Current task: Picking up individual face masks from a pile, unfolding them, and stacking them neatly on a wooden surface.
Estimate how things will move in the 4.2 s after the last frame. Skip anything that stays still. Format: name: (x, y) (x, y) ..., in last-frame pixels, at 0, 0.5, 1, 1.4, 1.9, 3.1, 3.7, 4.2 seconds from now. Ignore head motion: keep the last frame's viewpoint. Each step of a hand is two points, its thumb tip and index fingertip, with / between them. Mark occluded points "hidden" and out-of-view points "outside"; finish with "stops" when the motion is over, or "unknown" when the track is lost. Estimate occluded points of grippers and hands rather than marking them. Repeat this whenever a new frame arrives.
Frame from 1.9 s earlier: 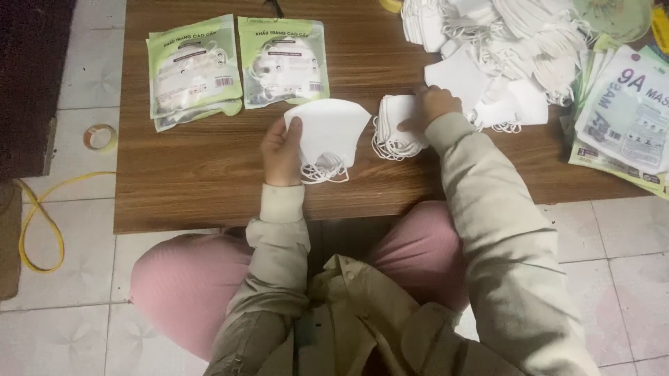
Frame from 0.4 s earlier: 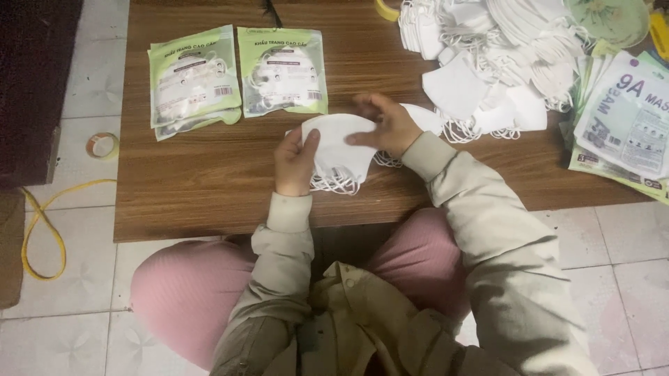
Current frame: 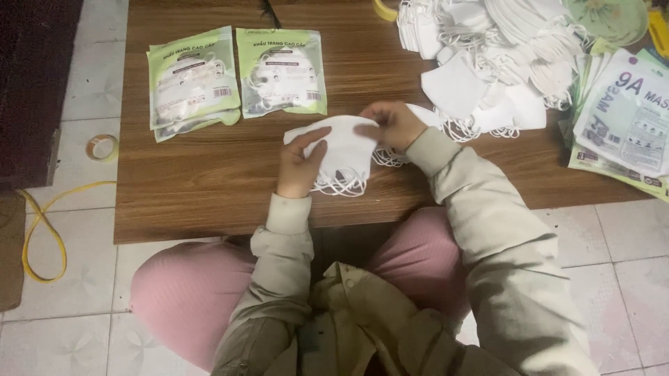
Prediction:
white face mask: hidden (399, 126) (399, 123) (381, 122) (344, 153) (336, 148) hidden hidden
white face mask: hidden hidden hidden hidden hidden (396, 126) (385, 124) (355, 147)
left hand: (326, 144)/(328, 129) (313, 141)/(314, 126) (316, 142)/(315, 128) (310, 131)/(313, 127) (322, 134)/(323, 133) (310, 133)/(314, 133) (313, 132)/(312, 129) (324, 132)/(333, 129)
right hand: (357, 135)/(358, 128) (397, 130)/(414, 110) (406, 122)/(416, 98) (389, 104)/(389, 96) (346, 137)/(348, 132) (398, 128)/(406, 98) (393, 105)/(391, 99) (359, 128)/(360, 124)

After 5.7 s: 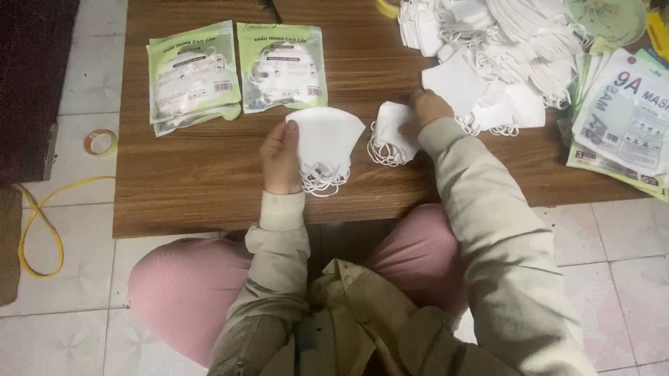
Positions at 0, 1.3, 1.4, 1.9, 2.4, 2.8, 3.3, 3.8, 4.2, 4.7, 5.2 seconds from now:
stack of white face masks: (325, 144) (327, 151) (328, 151) (326, 146) (325, 146) (324, 147) (329, 156) (331, 157) (321, 141) stops
white face mask: (397, 126) (352, 148) (348, 146) (329, 136) (328, 135) hidden hidden hidden hidden hidden hidden
white face mask: hidden hidden hidden (396, 128) (397, 121) (374, 130) (349, 151) (348, 152) (322, 127) (320, 131) (323, 135)
left hand: (287, 123)/(294, 120) (325, 129)/(331, 127) (322, 129)/(327, 126) (289, 123)/(295, 120) (291, 124)/(295, 119) (304, 125)/(308, 119) (322, 133)/(330, 130) (337, 136)/(337, 131) (283, 119)/(284, 112) (286, 120)/(287, 116) (291, 123)/(292, 118)
right hand: (406, 125)/(416, 104) (354, 127)/(355, 122) (354, 124)/(355, 120) (407, 121)/(413, 122) (403, 112)/(406, 98) (377, 124)/(375, 105) (354, 143)/(357, 133) (350, 145)/(353, 135) (397, 112)/(403, 102) (392, 132)/(406, 108) (401, 112)/(401, 97)

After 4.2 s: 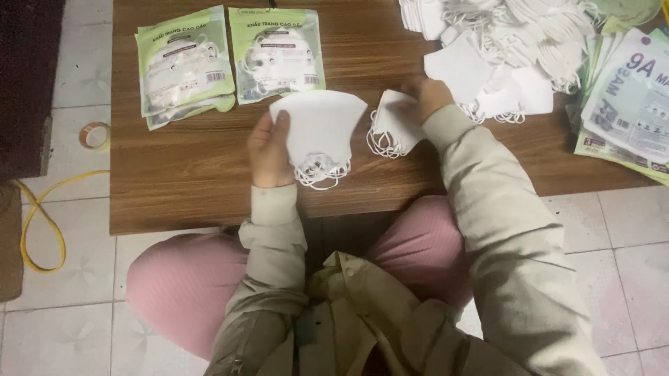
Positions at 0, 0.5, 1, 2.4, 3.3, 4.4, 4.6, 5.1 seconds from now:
stack of white face masks: (319, 136) (318, 135) (321, 138) (329, 151) (326, 142) stops
white face mask: (398, 118) (395, 122) (390, 122) (347, 148) (329, 133) hidden hidden hidden
white face mask: hidden hidden hidden hidden (393, 119) (391, 116) (387, 92) (341, 140)
left hand: (279, 114)/(280, 107) (282, 115)/(284, 111) (287, 118)/(288, 113) (320, 127)/(327, 123) (297, 123)/(299, 114) (301, 124)/(300, 116) (300, 127)/(300, 115) (304, 123)/(307, 115)
right hand: (397, 103)/(404, 93) (392, 124)/(406, 99) (402, 104)/(401, 88) (351, 127)/(353, 120) (393, 108)/(399, 96) (402, 102)/(403, 91) (405, 81)/(409, 70) (352, 127)/(354, 123)

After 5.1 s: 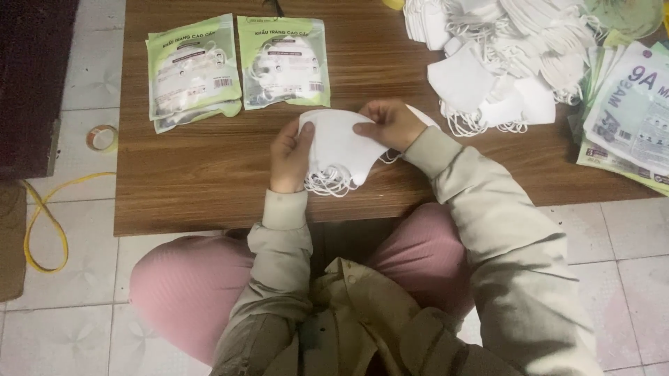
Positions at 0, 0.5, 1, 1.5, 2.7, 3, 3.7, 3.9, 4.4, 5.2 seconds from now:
stack of white face masks: (329, 148) (331, 144) (327, 136) (327, 141) (330, 137) (326, 134) (327, 141) (327, 143) (330, 149) (391, 118)
white face mask: hidden (397, 124) (397, 124) (398, 124) (332, 127) (323, 115) hidden hidden hidden hidden
white face mask: hidden hidden hidden hidden (392, 108) (392, 108) (372, 123) (358, 137) (306, 110) (286, 119)
left hand: (308, 124)/(311, 116) (308, 123)/(305, 113) (298, 118)/(297, 107) (316, 132)/(315, 118) (303, 120)/(304, 117) (283, 116)/(287, 110) (305, 121)/(309, 114) (314, 123)/(319, 118) (270, 115)/(266, 109) (241, 115)/(247, 112)
right hand: (355, 129)/(358, 125) (388, 107)/(388, 101) (401, 124)/(415, 99) (417, 102)/(419, 105) (409, 100)/(407, 91) (403, 114)/(413, 92) (379, 105)/(380, 111) (368, 118)/(369, 122) (370, 92)/(360, 101) (375, 126)/(384, 123)

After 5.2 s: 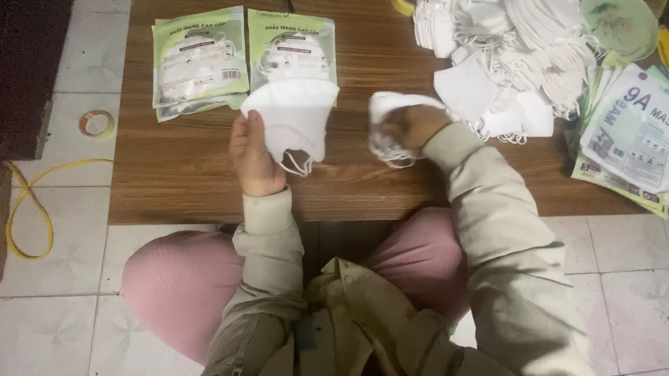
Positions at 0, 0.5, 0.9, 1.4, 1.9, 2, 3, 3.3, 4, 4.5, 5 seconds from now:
stack of white face masks: (397, 123) (415, 131) stops
white face mask: (293, 117) (326, 125) (344, 97) (354, 120) (354, 144) (356, 144) hidden hidden hidden hidden hidden
white face mask: hidden (404, 110) (403, 117) (401, 140) (378, 155) (378, 154) (356, 133) (357, 133) (355, 135) (356, 134) (351, 131)
left hand: (249, 110)/(254, 108) (286, 110)/(289, 106) (314, 78)/(318, 70) (343, 102)/(346, 96) (352, 126)/(358, 118) (354, 127)/(359, 119) (334, 116)/(336, 106) stops
right hand: (379, 130)/(387, 127) (402, 115)/(412, 93) (405, 116)/(412, 99) (408, 116)/(412, 109) (381, 134)/(384, 127) (379, 132)/(383, 125) (415, 129)/(422, 108) (422, 129)/(423, 106) (425, 125)/(424, 108) (431, 110)/(430, 108) (427, 104)/(430, 96)

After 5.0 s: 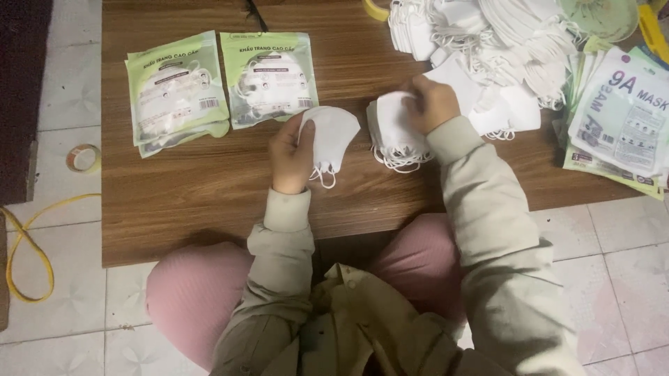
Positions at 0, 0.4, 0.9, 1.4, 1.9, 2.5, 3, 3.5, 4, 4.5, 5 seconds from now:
white face mask: (398, 119) (365, 146) (356, 153) (337, 135) (335, 136) (334, 137) (330, 137) hidden hidden hidden hidden
white face mask: hidden hidden hidden (393, 119) (393, 119) (392, 120) (377, 137) (359, 150) (336, 134) (337, 135) (332, 134)
left hand: (310, 123)/(313, 112) (321, 123)/(325, 115) (334, 129)/(337, 122) (308, 116)/(310, 108) (307, 116)/(309, 109) (306, 117)/(310, 109) (319, 118)/(320, 110) (338, 128)/(338, 121) (314, 119)/(312, 109) stops
right hand: (405, 101)/(407, 93) (370, 123)/(371, 115) (357, 129)/(356, 124) (389, 117)/(404, 96) (399, 118)/(398, 99) (400, 116)/(401, 99) (375, 119)/(375, 116) (356, 135)/(359, 129) (391, 114)/(386, 102) (401, 120)/(400, 103) (410, 105)/(418, 88)

